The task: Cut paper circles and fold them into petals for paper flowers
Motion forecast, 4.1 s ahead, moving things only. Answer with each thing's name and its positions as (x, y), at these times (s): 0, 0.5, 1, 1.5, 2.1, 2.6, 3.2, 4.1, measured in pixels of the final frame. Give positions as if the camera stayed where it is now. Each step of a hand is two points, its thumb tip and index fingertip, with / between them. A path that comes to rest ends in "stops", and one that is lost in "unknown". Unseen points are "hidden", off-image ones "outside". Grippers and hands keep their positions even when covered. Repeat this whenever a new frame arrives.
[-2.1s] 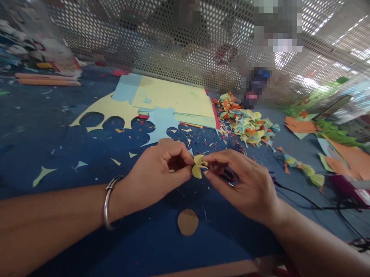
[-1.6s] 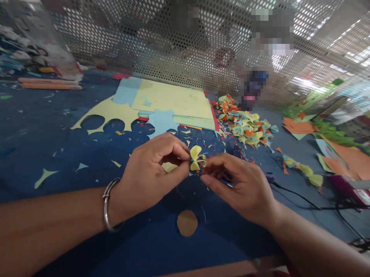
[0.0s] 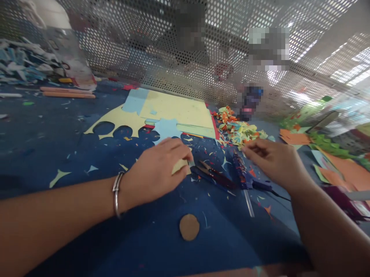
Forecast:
dark thread snips: (215, 174) (215, 174) (215, 174) (209, 170) (225, 170) (214, 197) (221, 193) (218, 173)
yellow paper square: (180, 165) (174, 167) (168, 174) (162, 171) stops
scalloped light blue paper sheet: (166, 129) (166, 129) (166, 129) (164, 133) (168, 99) (181, 137) (198, 153) (206, 158)
small cardboard circle template: (189, 227) (189, 227) (189, 227) (189, 227) (189, 227) (189, 227) (202, 195) (206, 182)
left hand: (184, 165)/(188, 163) (184, 171)/(178, 155) (169, 169)/(155, 170) (162, 132)/(155, 123) (168, 103)/(163, 97) (182, 135)/(179, 137) (196, 148)/(196, 151) (221, 186)/(214, 160)
right hand: (243, 150)/(246, 155) (245, 191)/(249, 192) (235, 183)/(236, 188) (219, 178)/(220, 183) (223, 177)/(227, 179) (211, 207)/(205, 189) (208, 198)/(208, 198) (208, 181)/(214, 176)

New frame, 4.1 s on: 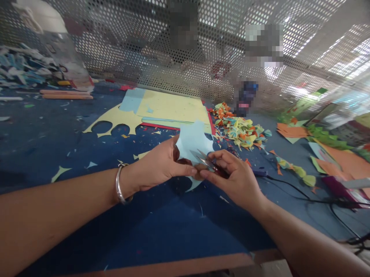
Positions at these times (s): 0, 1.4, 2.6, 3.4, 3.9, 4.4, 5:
dark thread snips: (210, 163) (212, 159) (214, 156) (215, 161) (218, 162) (215, 174) (219, 161)
scalloped light blue paper sheet: (194, 145) (181, 125) (183, 132) (196, 135) (202, 140) (202, 155) (201, 143)
small cardboard circle template: (199, 172) (198, 152) (201, 157) (194, 155) (197, 159) (199, 168) (196, 160)
left hand: (210, 172)/(205, 150) (204, 150)/(194, 158) (205, 153)/(197, 164) (203, 153)/(193, 159) (208, 159)/(199, 164) (212, 171)/(203, 172) (209, 162)/(199, 164)
right hand: (201, 171)/(208, 167) (216, 162)/(215, 177) (216, 160)/(216, 179) (214, 162)/(220, 177) (219, 163)/(221, 177) (201, 181)/(210, 166) (224, 165)/(220, 175)

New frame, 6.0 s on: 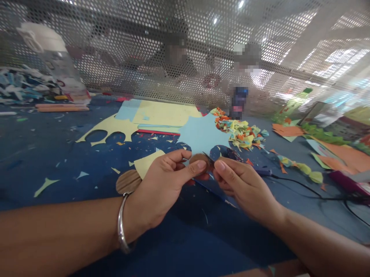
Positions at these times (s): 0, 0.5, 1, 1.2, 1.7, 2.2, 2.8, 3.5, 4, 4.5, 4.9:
dark thread snips: (212, 162) (213, 161) (213, 160) (213, 160) (213, 160) hidden hidden (221, 171) (224, 158) (213, 161) (215, 163)
scalloped light blue paper sheet: (202, 135) (213, 130) (227, 133) (231, 135) (237, 149) (234, 142) (219, 147) (182, 143) stops
small cardboard circle template: (199, 163) (200, 162) (198, 161) (199, 161) (199, 162) (198, 163) (200, 168) (200, 176) (203, 164) (200, 160) (203, 165)
light blue paper circle: hidden hidden hidden hidden hidden hidden hidden (196, 172) (202, 155) (200, 151) (202, 156)
left hand: (209, 162)/(202, 165) (210, 162)/(206, 165) (210, 163)/(206, 167) (211, 163)/(207, 169) (211, 165)/(208, 168) (208, 167)/(201, 173) (209, 174)/(203, 182) (210, 185)/(198, 188) (213, 164)/(206, 170) (209, 158)/(203, 164) (211, 165)/(205, 171)
right hand: (215, 160)/(221, 182) (218, 161)/(226, 184) (218, 162)/(229, 186) (218, 162)/(232, 187) (217, 162)/(228, 185) (216, 164)/(231, 185) (215, 166)/(228, 183) (206, 177)/(211, 180) (212, 168)/(216, 172) (216, 162)/(215, 174) (218, 165)/(219, 179)

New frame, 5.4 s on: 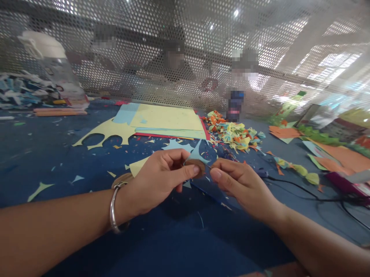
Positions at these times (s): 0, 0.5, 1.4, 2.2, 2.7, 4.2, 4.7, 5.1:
dark thread snips: (210, 168) (208, 169) (208, 170) (208, 168) (208, 168) (209, 168) (209, 173) (208, 177)
small cardboard circle template: (195, 168) (192, 170) (193, 170) (194, 169) (195, 170) (196, 171) (195, 176) (194, 179)
left hand: (203, 168)/(195, 175) (201, 171)/(189, 177) (201, 172)/(199, 178) (202, 172)/(202, 181) (203, 171)/(198, 183) (203, 177)/(193, 187) (204, 182)/(192, 191) (199, 187)/(198, 192)
right hand: (210, 170)/(215, 185) (207, 171)/(215, 187) (208, 170)/(213, 186) (209, 170)/(218, 187) (210, 170)/(220, 187) (210, 171)/(223, 187) (210, 174)/(222, 190) (209, 177)/(218, 192)

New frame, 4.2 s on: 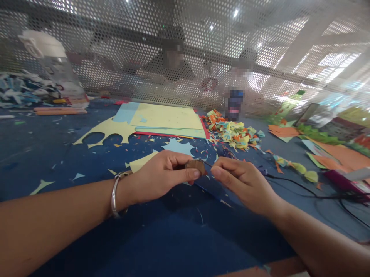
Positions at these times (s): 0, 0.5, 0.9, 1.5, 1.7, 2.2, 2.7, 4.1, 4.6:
dark thread snips: (209, 165) (208, 170) (208, 174) (212, 161) (212, 165) (210, 169) (213, 169) (215, 152) (215, 152)
small cardboard circle template: (195, 168) (195, 172) (193, 176) (193, 197) (189, 202) (191, 192) (175, 186) hidden hidden
left hand: (203, 174)/(192, 184) (204, 179)/(192, 187) (199, 184)/(198, 189) (195, 210)/(200, 199) (194, 217)/(195, 205) (194, 200)/(194, 198) (178, 173)/(174, 185) (195, 164)/(203, 169) (191, 169)/(200, 174)
right hand: (210, 167)/(222, 184) (209, 170)/(221, 187) (208, 174)/(218, 189) (208, 164)/(217, 177) (204, 170)/(215, 178) (209, 175)/(213, 176) (216, 174)/(217, 174) unknown

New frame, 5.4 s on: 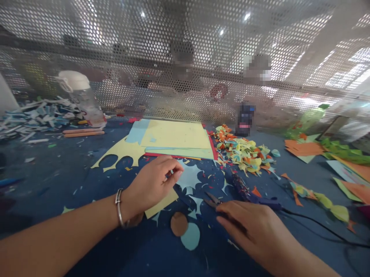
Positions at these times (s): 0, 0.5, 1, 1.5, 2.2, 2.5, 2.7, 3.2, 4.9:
dark thread snips: (216, 203) (218, 203) (214, 215) (218, 212) (223, 207) (222, 211) (221, 211) (222, 212) (228, 221)
small cardboard circle template: (179, 224) (179, 224) (179, 224) (179, 224) (179, 224) (179, 224) (180, 223) (171, 223) hidden
left hand: (179, 171)/(181, 174) (180, 177)/(183, 180) (208, 223)/(203, 226) (207, 226)/(197, 228) (186, 181)/(194, 180) (184, 200)/(182, 201) (184, 238)/(182, 221) (161, 190)/(157, 175) (170, 238)/(189, 221)
right hand: (223, 215)/(216, 216) (231, 212)/(231, 221) (225, 227)/(223, 236) unknown

